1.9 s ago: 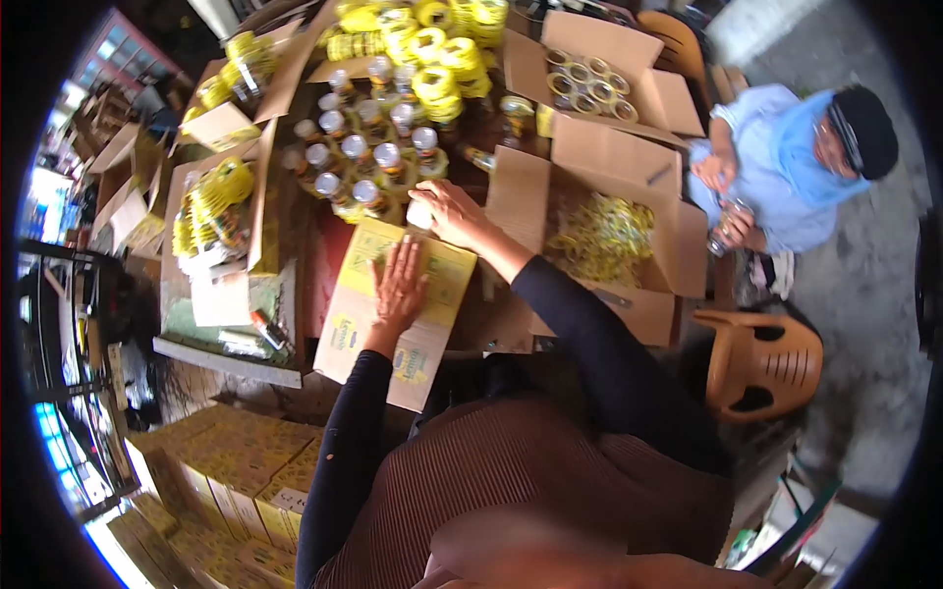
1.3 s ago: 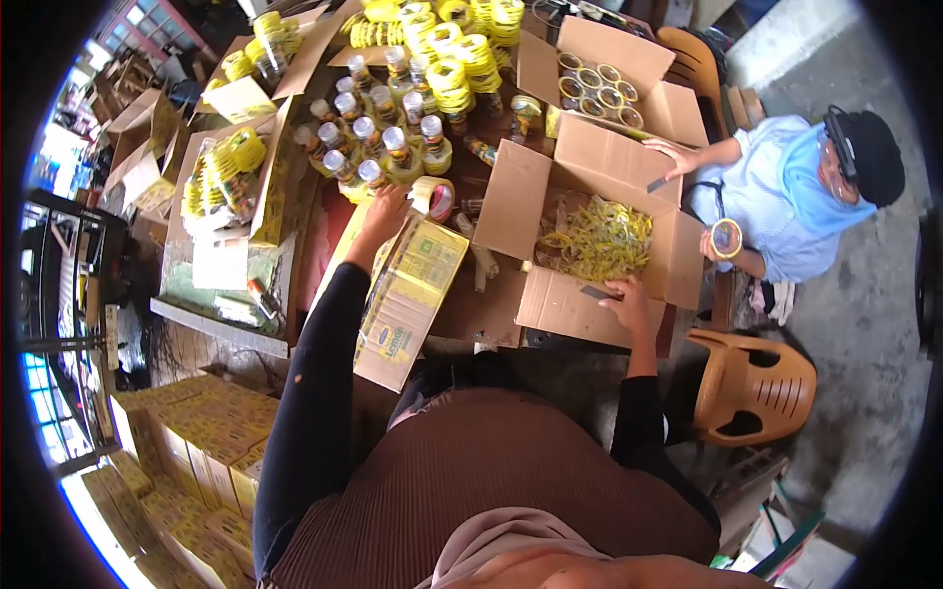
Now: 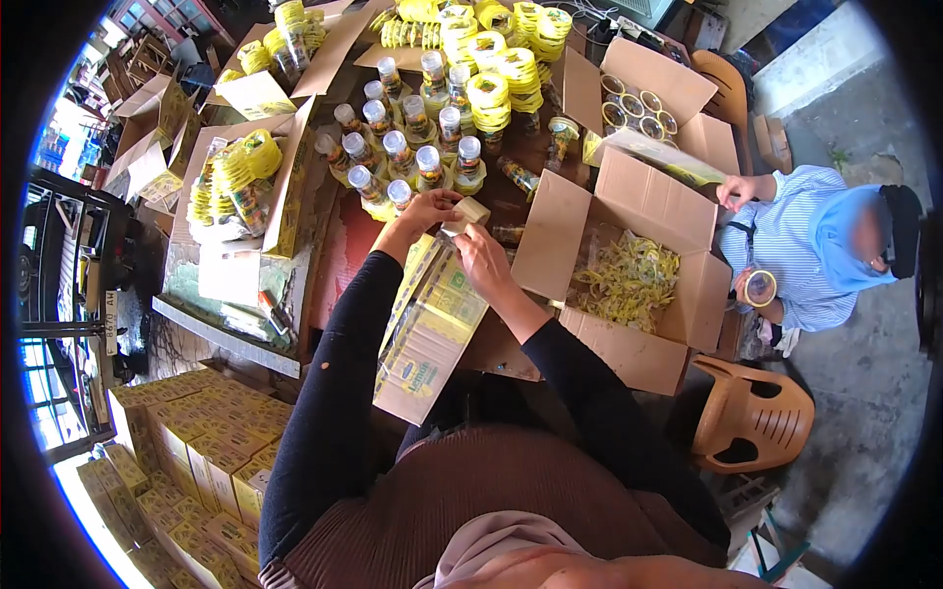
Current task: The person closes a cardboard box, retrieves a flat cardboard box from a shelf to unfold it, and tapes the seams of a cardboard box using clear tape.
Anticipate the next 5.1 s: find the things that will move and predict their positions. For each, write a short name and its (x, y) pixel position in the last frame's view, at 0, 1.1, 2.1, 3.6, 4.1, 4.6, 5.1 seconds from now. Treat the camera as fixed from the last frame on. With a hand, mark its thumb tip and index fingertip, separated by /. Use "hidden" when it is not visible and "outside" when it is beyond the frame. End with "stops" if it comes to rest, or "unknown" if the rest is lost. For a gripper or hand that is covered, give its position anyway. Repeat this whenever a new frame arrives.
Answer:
roll of clear packing tape: (466, 215) (467, 203) (514, 272) (520, 341) (503, 349) (485, 370) (444, 374)
small flat metal knife: (455, 236) (486, 245) hidden hidden hidden hidden hidden
left hand: (462, 213)/(462, 195) (463, 199)/(461, 184) (508, 253)/(493, 247) (541, 362)/(510, 324) (523, 371)/(495, 338) (496, 405)/(484, 380) (446, 405)/(436, 382)
right hand: (461, 242)/(461, 241) (505, 244)/(502, 237) (531, 303)/(534, 293) (552, 331)/(553, 329) (537, 343)/(534, 340) (553, 319)/(552, 321) (484, 381)/(484, 381)

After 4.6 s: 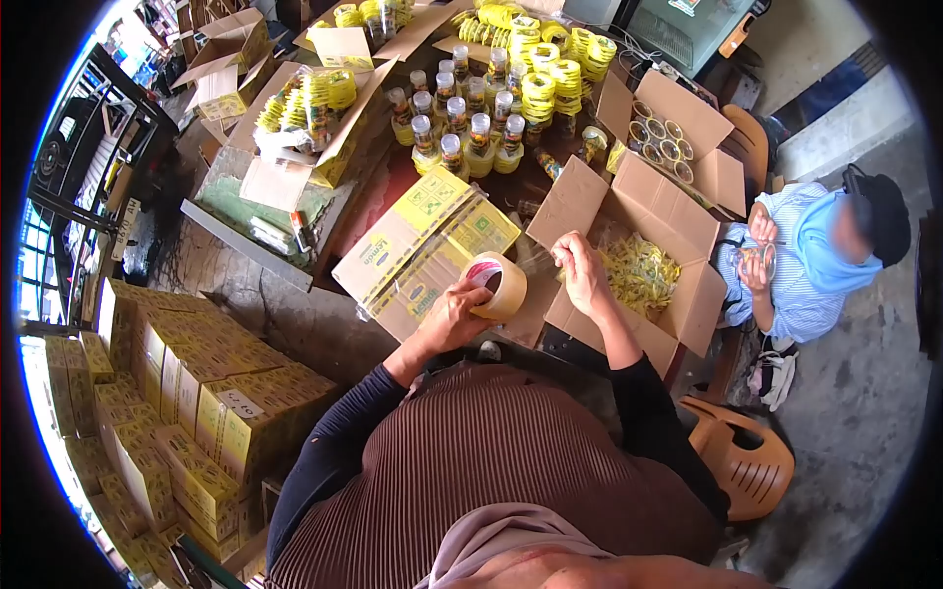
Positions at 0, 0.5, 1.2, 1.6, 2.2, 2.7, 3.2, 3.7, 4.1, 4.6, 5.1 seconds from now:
roll of clear packing tape: (494, 286) (465, 271) (451, 270) (442, 263) (464, 240) (509, 208) (512, 210) (509, 212) (507, 209) (514, 221) (514, 217)
left hand: (498, 318)/(491, 293) (453, 301)/(449, 281) (453, 246)/(443, 250) (442, 229)/(431, 237) (479, 180)/(469, 179) (476, 155)/(468, 157) (474, 179)/(467, 176) (477, 185)/(480, 185) (476, 192)/(476, 191) (473, 192)/(475, 191) (484, 204)/(486, 200)
right hand: (563, 242)/(561, 245) (501, 253)/(502, 249) (462, 256)/(465, 249) (446, 255)/(446, 244) (473, 234)/(482, 193) (508, 184)/(521, 167) (499, 176)/(509, 186) (495, 184)/(497, 192) (496, 183)/(504, 193) (507, 188)/(510, 187) (494, 181)/(501, 192)

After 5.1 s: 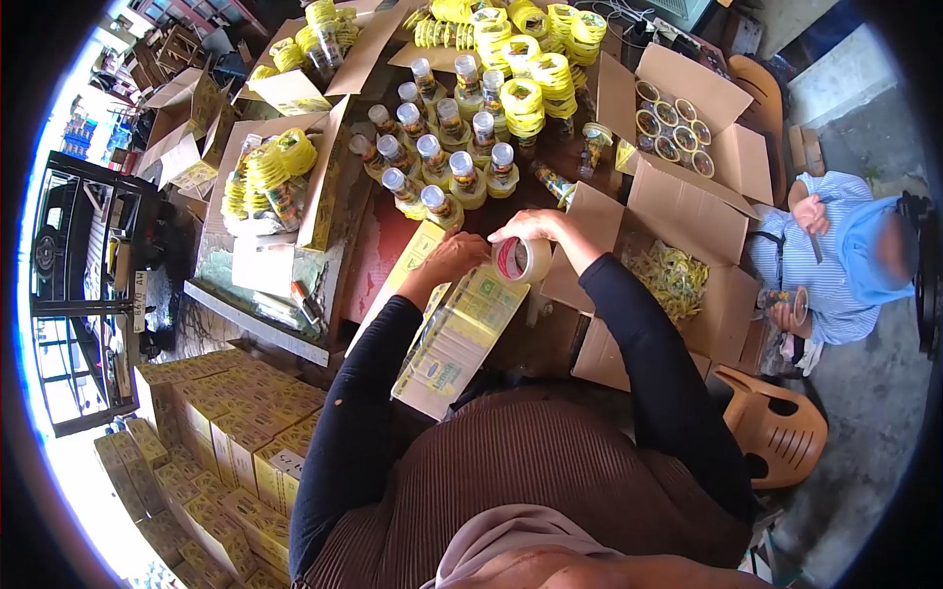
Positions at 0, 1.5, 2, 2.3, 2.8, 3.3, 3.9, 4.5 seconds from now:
roll of clear packing tape: (520, 256) (516, 241) (515, 238) (515, 238) (515, 238) (515, 238) (517, 233) (536, 256)
small flat metal knife: hidden hidden hidden (624, 272) (540, 278) (507, 300) stops
right hand: (490, 237)/(501, 239) (530, 236)/(529, 216) (616, 291)/(620, 290) (618, 290)/(621, 288) (546, 282)/(552, 281) (505, 291)/(511, 286) (530, 232)/(540, 217) (558, 238)/(552, 215)

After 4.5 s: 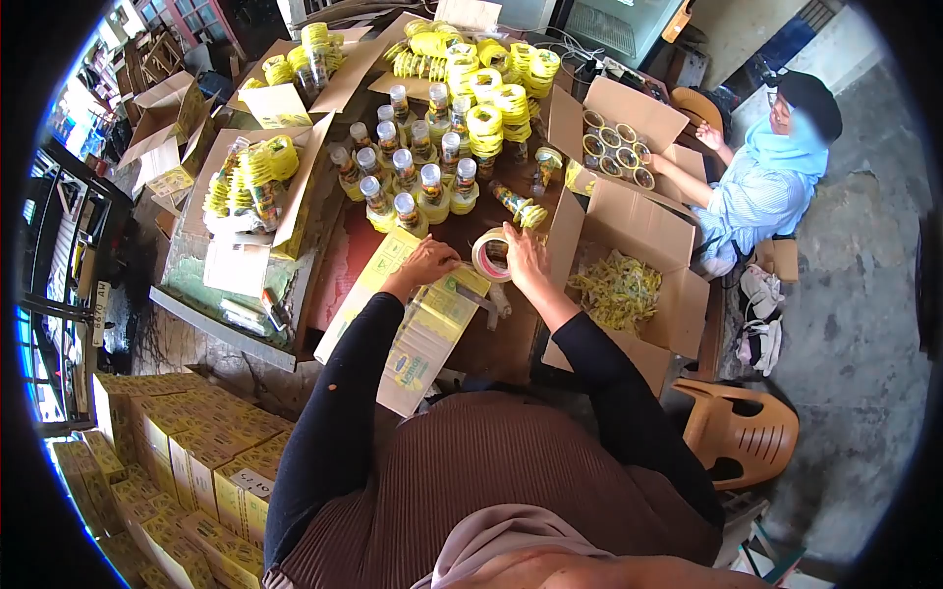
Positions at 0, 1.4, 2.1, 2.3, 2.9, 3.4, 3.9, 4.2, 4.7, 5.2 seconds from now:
roll of clear packing tape: (497, 255) (490, 258) (484, 238) (486, 240) (493, 244) (493, 240) (493, 243) (496, 246) (499, 244) (497, 215)
small flat metal knife: (474, 297) (474, 297) (474, 297) (474, 296) (474, 298) (487, 295) (468, 278) (466, 273) (470, 271) (499, 284)
left hand: (456, 260)/(458, 258) (480, 243)/(470, 223) (471, 224)/(464, 223) (472, 225)/(464, 225) (484, 227)/(478, 221) (484, 223)/(479, 217) (483, 227)/(481, 219) (485, 229)/(482, 222) (489, 228)/(487, 218) (477, 204)/(472, 204)
right hand: (516, 238)/(510, 219) (500, 242)/(500, 219) (489, 296)/(495, 288) (485, 307)/(492, 299) (479, 308)/(489, 299) (486, 301)/(488, 302) (465, 291)/(470, 287) (466, 284)/(468, 289) (462, 283)/(469, 285) (505, 291)/(509, 296)

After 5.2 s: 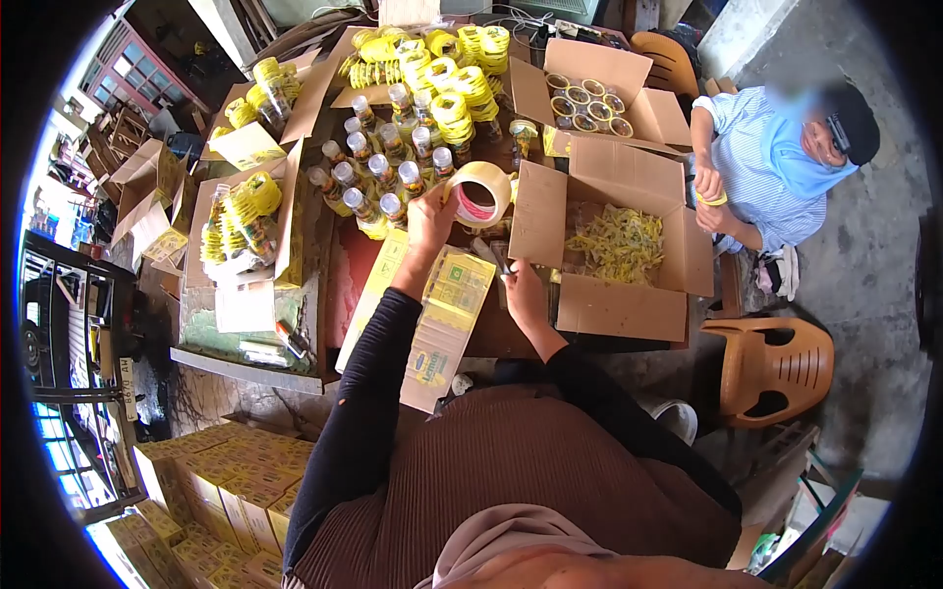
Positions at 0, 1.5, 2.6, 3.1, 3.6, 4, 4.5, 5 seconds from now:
roll of clear packing tape: (479, 194) (298, 379) (305, 417) (318, 403) (351, 394) (428, 377) (519, 394) (548, 419)
left hand: (457, 188)/(452, 190) (288, 399)/(289, 394) (298, 434)/(303, 428) (310, 417)/(318, 411) (340, 402)/(346, 386) (421, 385)/(431, 376) (510, 405)/(497, 386) (568, 434)/(529, 403)
right hand: (507, 268)/(512, 272) (451, 251)/(453, 222) (350, 406)/(345, 399) (357, 407)/(354, 409) (396, 398)/(395, 401) (480, 392)/(476, 393) (553, 387)/(549, 390) (573, 399)/(570, 401)

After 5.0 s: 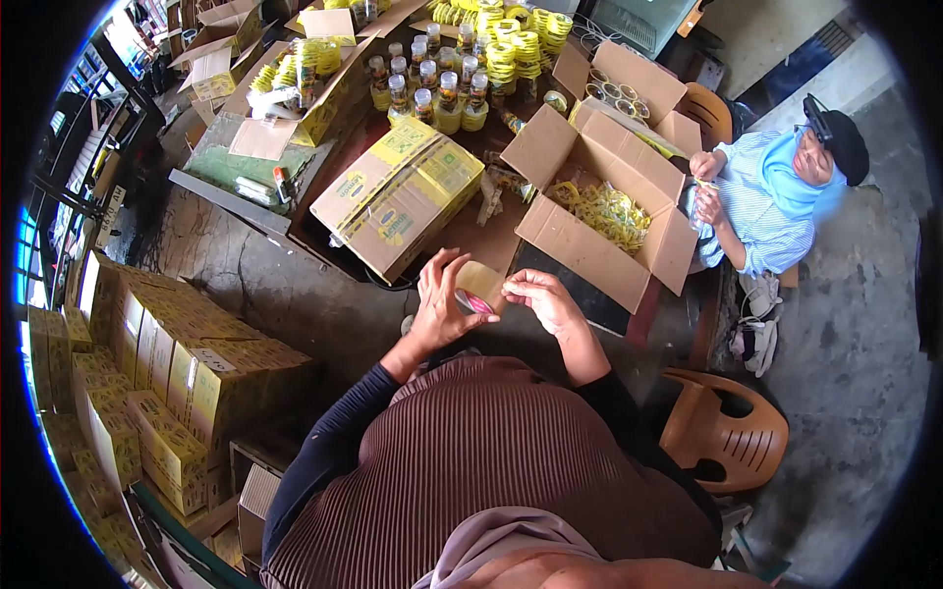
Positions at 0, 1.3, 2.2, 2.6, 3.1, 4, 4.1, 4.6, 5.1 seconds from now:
roll of clear packing tape: (480, 289) (498, 315) (475, 320) (469, 329) stops
left hand: (494, 315)/(467, 254) (498, 331)/(496, 306) (469, 310)/(476, 316) (456, 326)/(467, 329) (459, 329)/(470, 333) (470, 319)/(468, 310) (475, 317)/(470, 311) (478, 307)/(479, 301) (478, 301)/(475, 302)
right hand: (512, 280)/(509, 282) (539, 305)/(539, 307) (510, 285)/(509, 286) (502, 277)/(501, 279) (512, 272)/(500, 275) (477, 316)/(487, 309) (478, 316)/(487, 308) (486, 229)/(492, 233) (489, 218)/(494, 221)

